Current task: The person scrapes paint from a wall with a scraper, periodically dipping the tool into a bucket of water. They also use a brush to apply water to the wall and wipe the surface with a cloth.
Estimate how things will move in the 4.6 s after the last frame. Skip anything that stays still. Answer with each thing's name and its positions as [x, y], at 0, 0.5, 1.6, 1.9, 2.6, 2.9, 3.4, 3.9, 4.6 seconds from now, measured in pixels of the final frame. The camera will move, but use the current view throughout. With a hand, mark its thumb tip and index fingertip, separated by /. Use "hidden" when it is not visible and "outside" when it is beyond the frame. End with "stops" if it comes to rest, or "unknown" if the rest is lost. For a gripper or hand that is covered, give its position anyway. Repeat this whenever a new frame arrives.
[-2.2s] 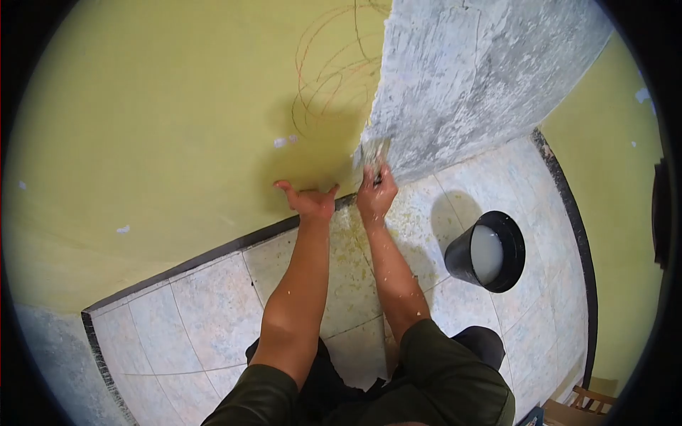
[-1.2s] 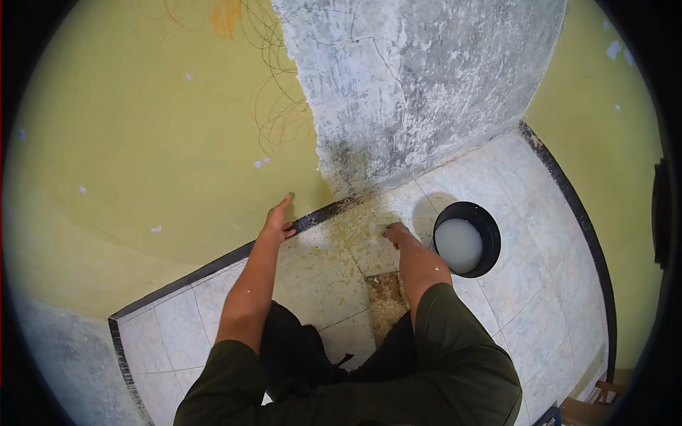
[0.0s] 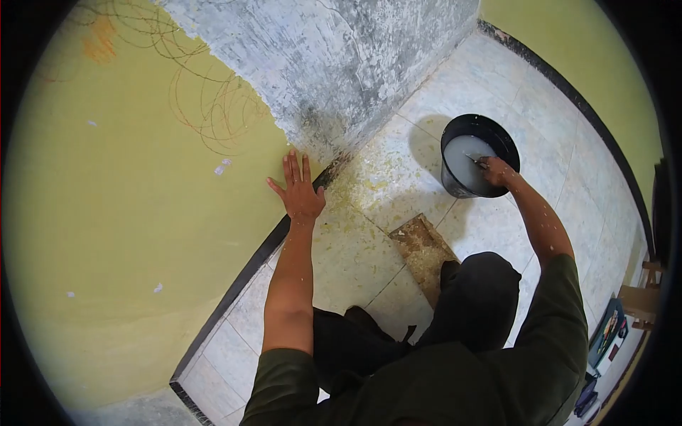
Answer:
metal paint scraper with dark handle: [478, 162] [476, 169] [341, 154] [328, 161] [329, 156] [325, 156] [324, 154] [326, 157] [306, 133]
left hand: [321, 189]/[305, 155] [302, 173]/[282, 142] [285, 159]/[252, 134] [292, 160]/[249, 134] [292, 161]/[250, 135] [291, 160]/[252, 135] [291, 161]/[252, 136] [293, 160]/[256, 135] [289, 155]/[254, 134]
right hand: [482, 170]/[478, 162] [485, 179]/[481, 172] [348, 169]/[344, 151] [335, 175]/[330, 158] [332, 170]/[327, 151] [330, 170]/[326, 154] [329, 170]/[323, 153] [334, 173]/[326, 157] [316, 154]/[308, 135]

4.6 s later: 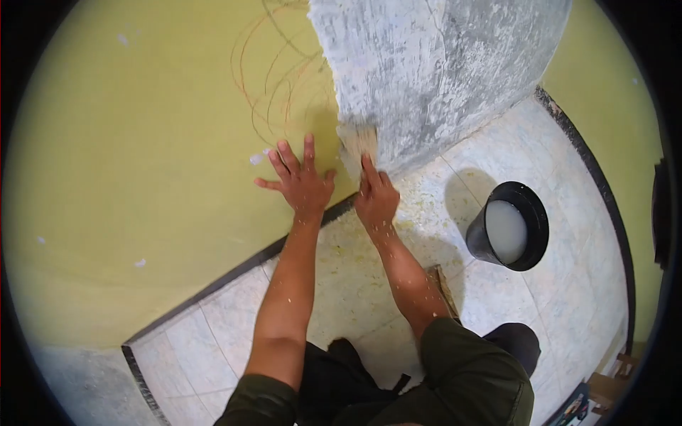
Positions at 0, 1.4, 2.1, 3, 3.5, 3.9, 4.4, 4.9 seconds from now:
metal paint scraper with dark handle: [364, 151] [359, 152] [360, 142] [358, 130] [357, 144] [351, 106] [359, 138] [356, 125]
right hand: [367, 177]/[366, 154] [363, 172]/[362, 153] [362, 168]/[362, 150] [363, 157]/[362, 135] [360, 168]/[359, 148] [356, 145]/[356, 122] [363, 159]/[362, 139] [362, 152]/[360, 130]

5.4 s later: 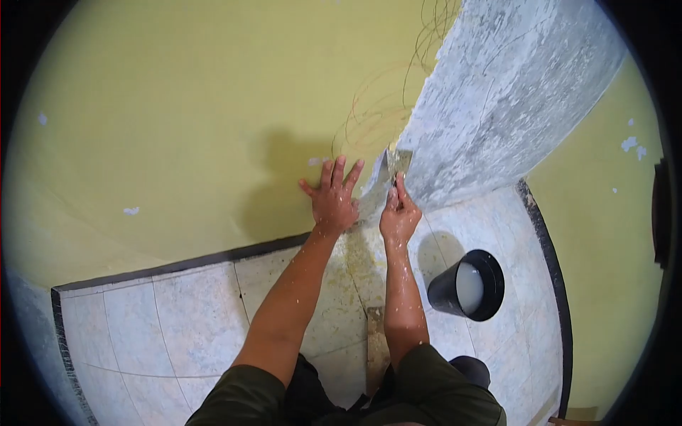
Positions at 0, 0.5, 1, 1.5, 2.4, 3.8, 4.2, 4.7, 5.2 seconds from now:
metal paint scraper with dark handle: [399, 169] [398, 176] [406, 158] [413, 158] [458, 291] [499, 141] [403, 165] [406, 170] [406, 160]
left hand: [355, 206]/[358, 165] [356, 203]/[358, 162] [359, 208]/[360, 165] [376, 188]/[363, 153] [396, 114]/[377, 24] [366, 135]/[381, 49] [386, 103]/[408, 39] [391, 99]/[409, 36] [398, 102]/[406, 35]
right hand: [391, 191]/[398, 176] [395, 188]/[403, 172] [405, 184]/[410, 167] [412, 184]/[415, 164] [455, 299]/[455, 289] [498, 168]/[505, 138] [392, 188]/[409, 166] [397, 188]/[409, 167] [401, 182]/[409, 161]

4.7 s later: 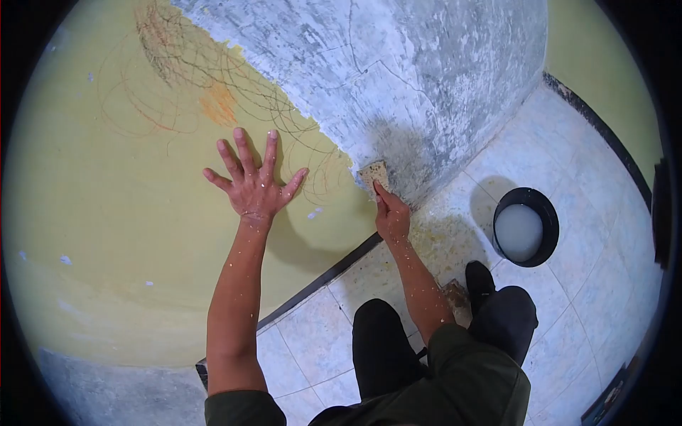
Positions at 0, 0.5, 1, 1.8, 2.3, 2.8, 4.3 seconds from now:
metal paint scraper with dark handle: [376, 181] [370, 175] [369, 176] [368, 171] [368, 173] [361, 157] [366, 179]
right hand: [379, 198]/[375, 179] [378, 192]/[371, 175] [374, 190]/[370, 176] [374, 187]/[370, 172] [376, 193]/[372, 178] [365, 175]/[366, 162] [369, 188]/[369, 175]

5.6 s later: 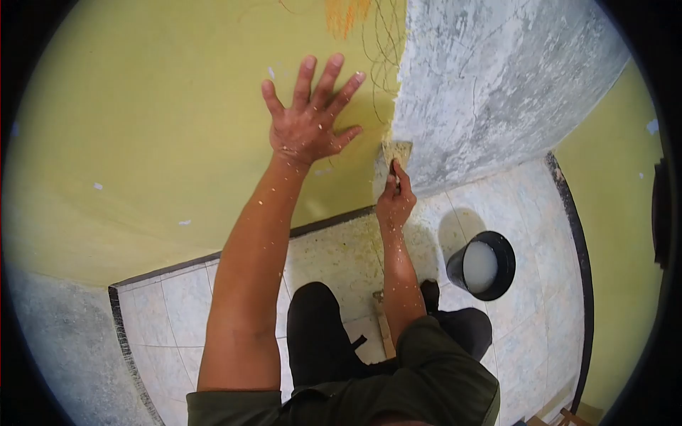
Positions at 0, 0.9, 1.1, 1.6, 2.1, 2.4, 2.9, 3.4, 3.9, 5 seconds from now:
metal paint scraper with dark handle: [396, 160] [420, 99] [438, 147] [490, 273] [497, 274] [505, 274] [508, 275] [501, 275] [498, 271] [476, 263]
right hand: [395, 174]/[397, 159] [419, 119]/[420, 100] [445, 171]/[441, 151] [484, 286]/[495, 273] [489, 286]/[502, 276] [491, 288]/[506, 276] [492, 288]/[509, 277] [488, 288]/[503, 276] [502, 290]/[500, 277] [478, 276]/[480, 265]

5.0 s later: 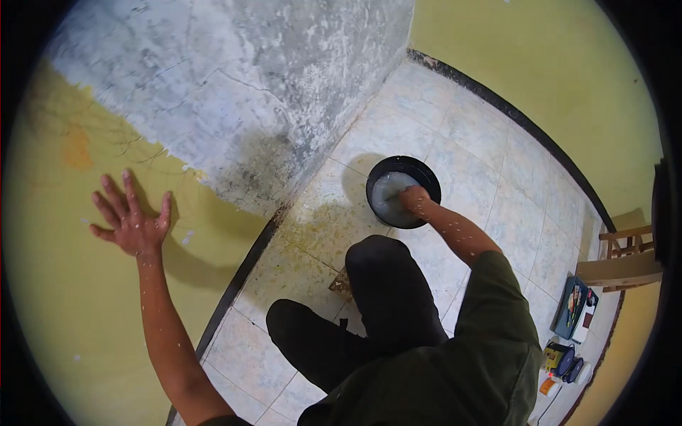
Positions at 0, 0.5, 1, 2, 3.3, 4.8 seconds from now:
metal paint scraper with dark handle: [395, 196] [419, 196] [222, 186] [216, 183] [227, 184] [222, 187]
right hand: [406, 205]/[401, 195] [427, 196]/[424, 190] [238, 211]/[221, 194] [239, 207]/[220, 191] [243, 208]/[229, 189] [241, 209]/[226, 193]

